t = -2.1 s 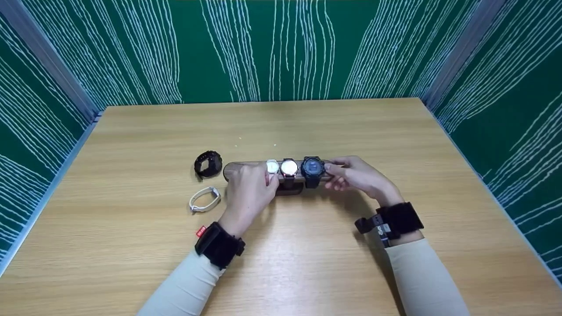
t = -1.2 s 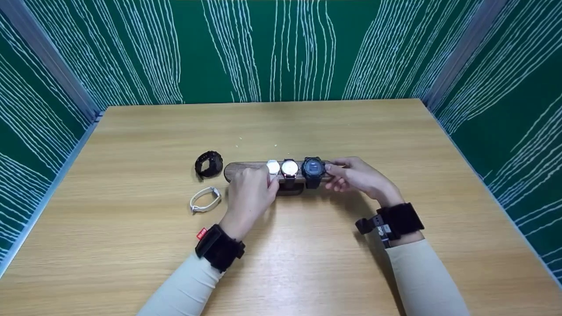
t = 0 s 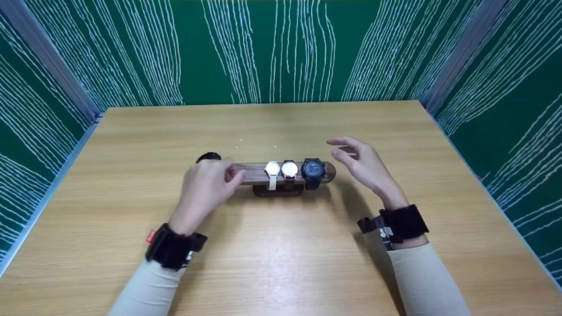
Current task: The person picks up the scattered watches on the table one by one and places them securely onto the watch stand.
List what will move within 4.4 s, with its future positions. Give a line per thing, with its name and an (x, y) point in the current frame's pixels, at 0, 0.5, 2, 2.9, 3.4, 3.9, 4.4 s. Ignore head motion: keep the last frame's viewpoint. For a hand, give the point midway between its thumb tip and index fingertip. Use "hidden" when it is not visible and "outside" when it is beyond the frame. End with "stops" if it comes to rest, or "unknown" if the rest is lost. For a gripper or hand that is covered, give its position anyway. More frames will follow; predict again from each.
white watch with pale green dial: (207, 200) (207, 200) (216, 197) (253, 190) (268, 186) (273, 188) (273, 189)
left hand: (252, 175) (227, 192) (224, 200) (261, 193) (276, 188) stops
right hand: (341, 144) (332, 147) (321, 157) (309, 166) (292, 186) (291, 189) (292, 190)

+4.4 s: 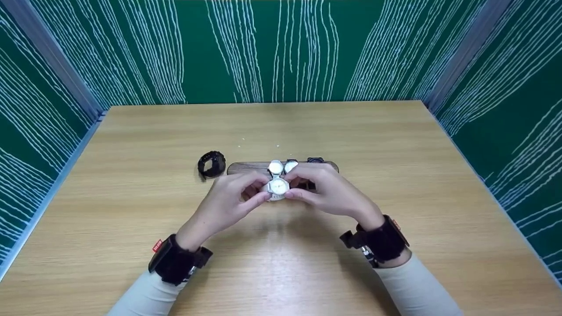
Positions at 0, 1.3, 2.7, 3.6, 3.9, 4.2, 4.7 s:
white watch with pale green dial: (278, 188) (278, 199) (265, 185) (219, 150) (214, 149) (214, 152) (218, 160)
left hand: (282, 190) (283, 203) (268, 187) (224, 155) (220, 154) (221, 156) (225, 162)
right hand: (295, 189) (295, 199) (312, 175) (345, 153) (342, 159) (340, 163) (338, 166)

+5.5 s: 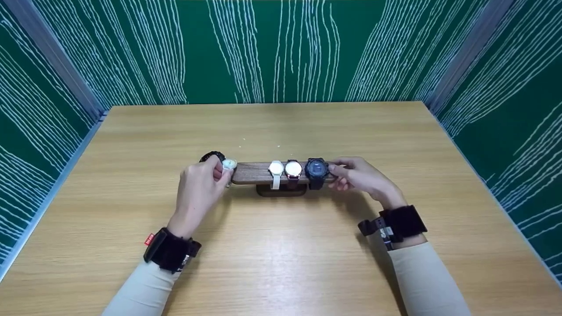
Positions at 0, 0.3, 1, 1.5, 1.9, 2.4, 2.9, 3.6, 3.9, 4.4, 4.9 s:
white watch with pale green dial: (229, 167) (230, 167) (231, 169) (234, 170) (234, 171) (237, 170) (242, 169) (247, 169) (248, 169) (252, 169) (254, 168)
left hand: (238, 171) (240, 174) (241, 179) (243, 179) (245, 177) (248, 177) (252, 177) (256, 177) (259, 177) (261, 175) (264, 177)

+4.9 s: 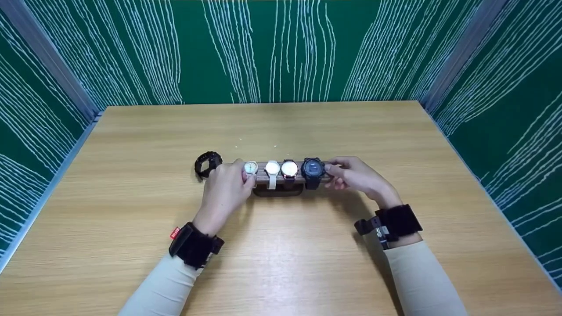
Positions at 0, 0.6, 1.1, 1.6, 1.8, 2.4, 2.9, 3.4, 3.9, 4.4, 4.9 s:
left hand: (261, 177) (264, 177) (267, 178) (269, 179) (268, 179) (267, 179) (268, 180) (251, 166) (219, 156) (217, 164) (223, 169)
right hand: (335, 167) (335, 167) (335, 166) (336, 167) (336, 166) (336, 168) (335, 168) (338, 160) (337, 146) (327, 151) (321, 156)

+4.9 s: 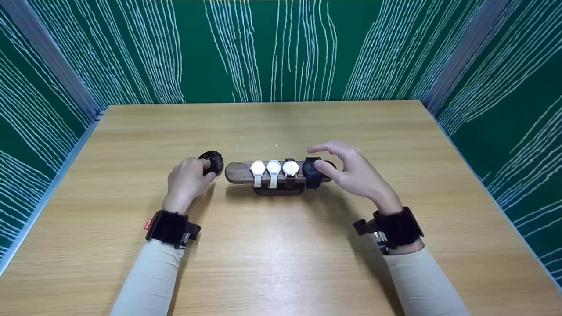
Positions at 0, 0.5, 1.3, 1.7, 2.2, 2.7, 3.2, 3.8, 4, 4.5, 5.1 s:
chunky black sports watch: (212, 162) (213, 166) (210, 141) (235, 141) (276, 167) (290, 180) (289, 177) (288, 174) (287, 174) (285, 176) (281, 171)
left hand: (224, 168) (223, 174) (219, 146) (241, 146) (277, 172) (287, 185) (288, 181) (287, 178) (287, 177) (285, 182) (280, 175)
right hand: (322, 156) (320, 159) (319, 158) (317, 157) (309, 162) (304, 177) (306, 179) (308, 176) (308, 175) (307, 175) (310, 169)

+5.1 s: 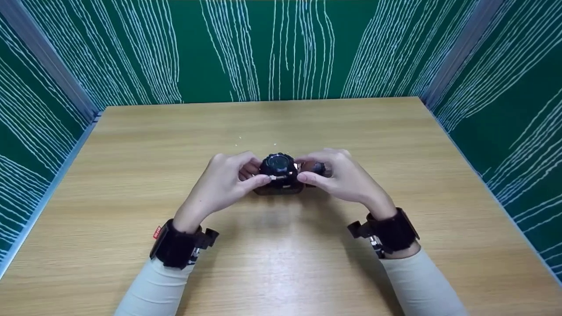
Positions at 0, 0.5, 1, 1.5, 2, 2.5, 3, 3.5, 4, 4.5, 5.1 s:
chunky black sports watch: (278, 169) (260, 152) (241, 143) (226, 140) (220, 145) (222, 153) (224, 161) (225, 163) (227, 165) (230, 167) (234, 168)
left hand: (278, 173) (260, 158) (243, 149) (228, 147) (225, 151) (226, 159) (229, 167) (232, 174) (237, 182) (240, 184) (245, 185)
right hand: (308, 167) (325, 152) (337, 147) (339, 155) (338, 159) stops

